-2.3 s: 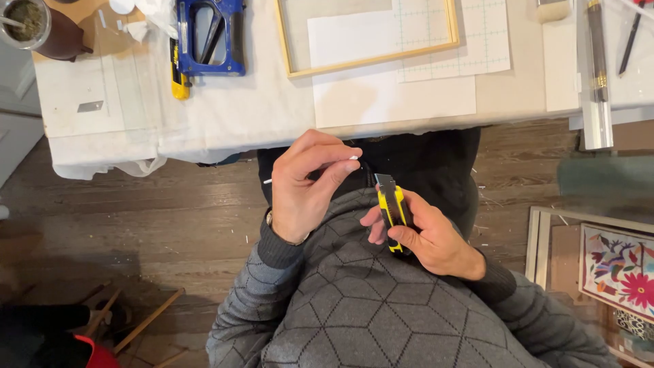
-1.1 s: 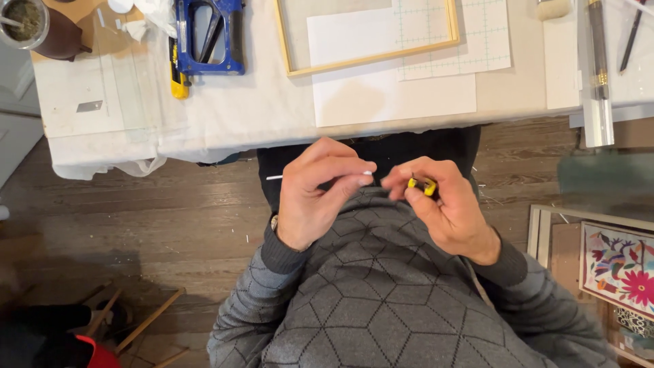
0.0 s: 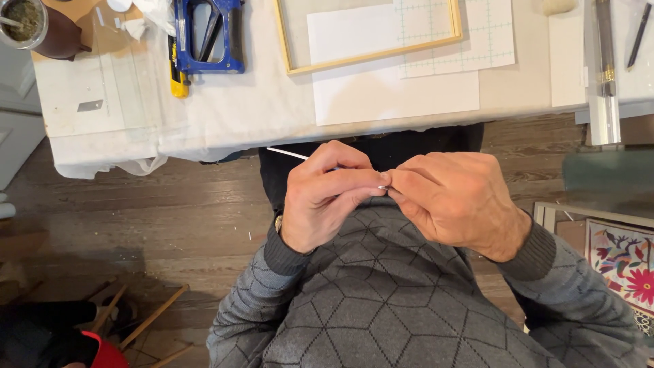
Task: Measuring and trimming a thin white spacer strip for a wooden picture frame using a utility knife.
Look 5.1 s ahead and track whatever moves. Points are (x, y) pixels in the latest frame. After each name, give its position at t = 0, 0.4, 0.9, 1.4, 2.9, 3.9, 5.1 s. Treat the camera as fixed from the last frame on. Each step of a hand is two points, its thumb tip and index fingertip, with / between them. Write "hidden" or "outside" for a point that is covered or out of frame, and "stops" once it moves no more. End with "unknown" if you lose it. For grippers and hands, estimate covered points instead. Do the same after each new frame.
yellow and black utility knife with wide blade: hidden hidden hidden (431, 199) (394, 158) (396, 161) (397, 167)
thin white spacer strip: (312, 160) (309, 159) (308, 158) (359, 161) (355, 143) (357, 145) (359, 153)
left hand: (380, 191)/(383, 176) (381, 193)/(383, 178) (382, 195)/(383, 180) (363, 167)/(366, 157) (354, 148)/(360, 145) (355, 149)/(360, 147) (358, 158)/(361, 150)
right hand: (395, 190)/(391, 178) (391, 193)/(395, 182) (388, 194)/(401, 186) (432, 161)/(410, 164) (404, 176)/(390, 135) (408, 180)/(393, 139) (409, 184)/(392, 143)

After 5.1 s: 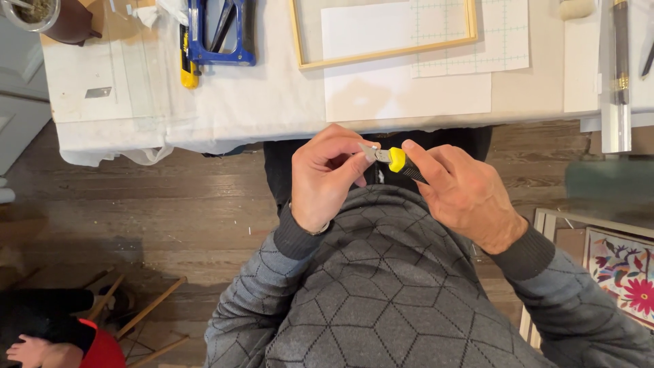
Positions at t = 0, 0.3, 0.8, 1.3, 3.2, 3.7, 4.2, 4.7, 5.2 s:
yellow and black utility knife with wide blade: (409, 166) (444, 172) (431, 156) (503, 107) hidden hidden hidden (450, 178) hidden
thin white spacer strip: (372, 149) (366, 142) (318, 132) (350, 135) (308, 191) (315, 191) (316, 187) (317, 182) (315, 159)
left hand: (370, 154)/(374, 146) (368, 149)/(373, 140) (244, 107)/(240, 97) (238, 153)/(240, 145) (378, 164)/(367, 158) (376, 163)/(367, 147) (376, 163)/(373, 146) (382, 170)/(384, 156) (382, 173)/(385, 160)
right hand: (419, 183)/(406, 141) (410, 179)/(417, 152) (407, 168)/(409, 161) (450, 123)/(462, 115) unknown

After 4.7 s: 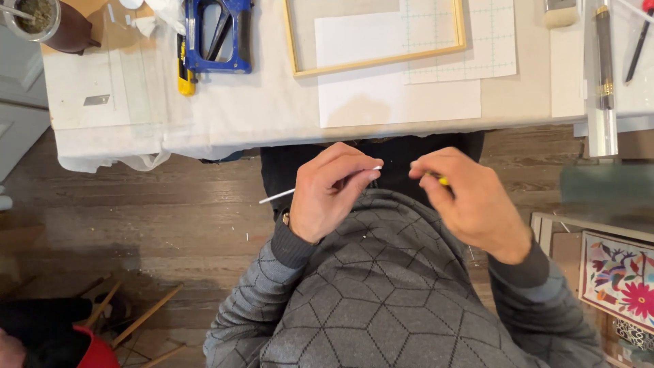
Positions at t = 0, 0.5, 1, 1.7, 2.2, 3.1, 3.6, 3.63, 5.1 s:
yellow and black utility knife with wide blade: (440, 180) hidden hidden hidden hidden (404, 168) (404, 168) (403, 168) (404, 174)
thin white spacer strip: (312, 186) (309, 163) (309, 163) (310, 160) (303, 170) (358, 150) (359, 151) (359, 151) (312, 180)
left hand: (374, 173)/(377, 160) (375, 176)/(377, 164) (377, 181)/(380, 168) (382, 186)/(381, 173) (379, 180)/(380, 169) (358, 159)/(360, 154) (358, 157)/(360, 155) (358, 157)/(361, 155) (361, 162)/(364, 152)
right hand: (425, 173)/(423, 159) (388, 179)/(390, 167) (392, 180)/(392, 169) (388, 185)/(394, 173) (398, 184)/(400, 177) (405, 181)/(401, 142) (406, 183)/(400, 143) stops

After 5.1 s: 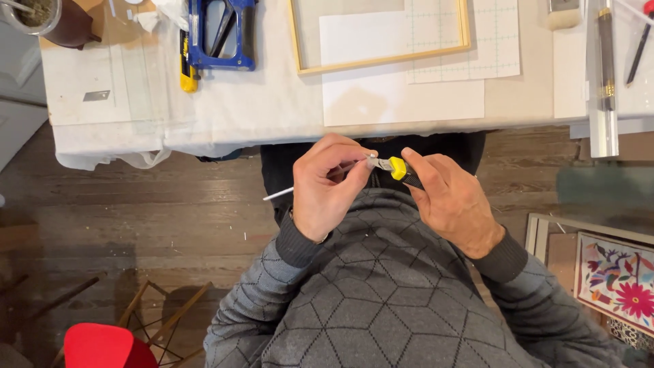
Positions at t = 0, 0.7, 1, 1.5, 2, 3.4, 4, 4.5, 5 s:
yellow and black utility knife with wide blade: (409, 175) (458, 138) (480, 89) (487, 74) stops
thin white spacer strip: (317, 179) (324, 164) (336, 147) (357, 53) outside outside outside outside (390, 60)
left hand: (367, 162)/(371, 152) (337, 124)/(338, 108) (337, 86)/(337, 62) outside outside outside outside outside (309, 28)/(305, 17)
right hand: (407, 186)/(407, 148) (446, 157)/(457, 125) (470, 108)/(482, 73) (437, 87)/(432, 75) outside outside unknown

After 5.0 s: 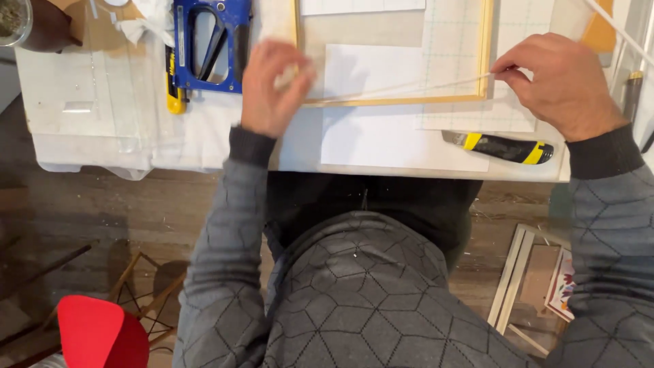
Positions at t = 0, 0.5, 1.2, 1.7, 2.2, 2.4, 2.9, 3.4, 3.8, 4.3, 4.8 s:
thin white spacer strip: (393, 89) (387, 95) stops
long thin white spacer strip: (623, 33) (623, 33) (623, 33) (623, 33) outside (621, 12) outside outside outside outside outside
left hand: (307, 72)/(303, 61) (310, 111)/(306, 101) (306, 110)/(302, 101) (306, 107)/(301, 98) (303, 102)/(294, 91) (298, 93)/(291, 85) outside outside outside outside outside
right hand: (500, 73)/(504, 73) (477, 85)/(479, 83) (471, 101)/(477, 96) (522, 70)/(540, 55) (616, 32)/(623, 28) (568, 18)/(571, 12) outside outside outside outside (501, 67)/(508, 47)

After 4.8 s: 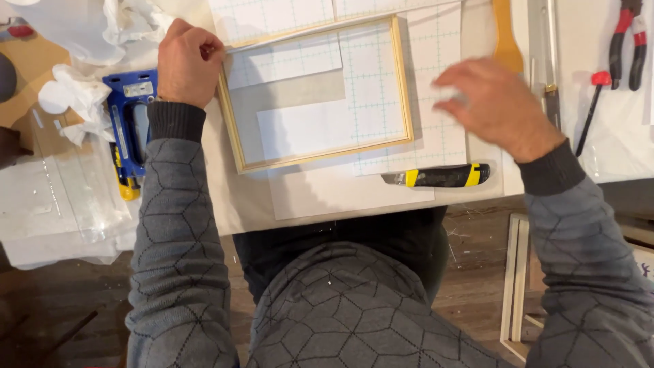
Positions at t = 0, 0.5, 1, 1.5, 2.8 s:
long thin white spacer strip: (393, 12) (394, 10) (402, 8) (406, 7) (395, 11)
left hand: (219, 51)/(215, 49) (215, 49)/(213, 46) (271, 34)/(269, 21) (378, 18)/(376, 9) (368, 11)/(367, 15)
right hand: (435, 105)/(439, 84) (437, 7)/(433, 2) (438, 2)/(442, 5) (438, 5)/(432, 4) outside

